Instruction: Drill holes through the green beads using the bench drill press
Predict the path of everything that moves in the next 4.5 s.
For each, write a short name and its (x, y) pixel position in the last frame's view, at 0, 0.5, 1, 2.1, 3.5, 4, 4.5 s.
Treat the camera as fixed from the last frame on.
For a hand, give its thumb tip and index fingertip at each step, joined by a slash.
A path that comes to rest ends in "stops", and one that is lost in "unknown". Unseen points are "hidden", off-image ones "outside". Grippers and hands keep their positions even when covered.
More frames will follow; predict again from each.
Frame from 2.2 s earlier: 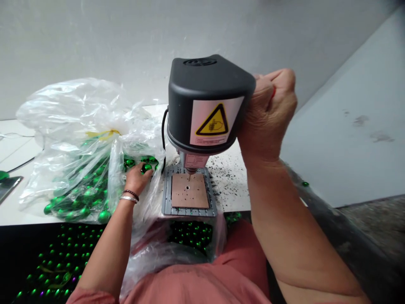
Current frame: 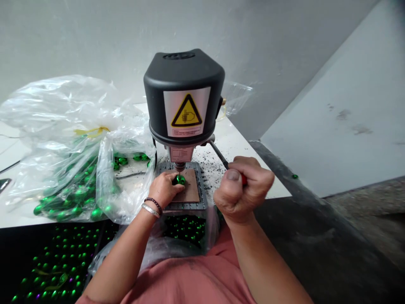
drill press feed lever with red grip: (239, 177) (244, 99) (246, 90) (248, 91) (254, 113) (242, 87) (245, 86)
shiny green bead: (180, 180) (179, 183) (165, 184) (180, 179) (179, 179) hidden hidden
left hand: (183, 186)/(180, 178) (183, 190)/(180, 184) (167, 173)/(170, 179) (184, 186)/(183, 175) (183, 185)/(181, 177) (136, 162)/(137, 159) (128, 154)/(120, 153)
right hand: (225, 174)/(226, 172) (242, 76)/(241, 100) (238, 69)/(240, 92) (233, 69)/(242, 91) (240, 104)/(237, 117) (229, 75)/(235, 91) (233, 76)/(234, 90)

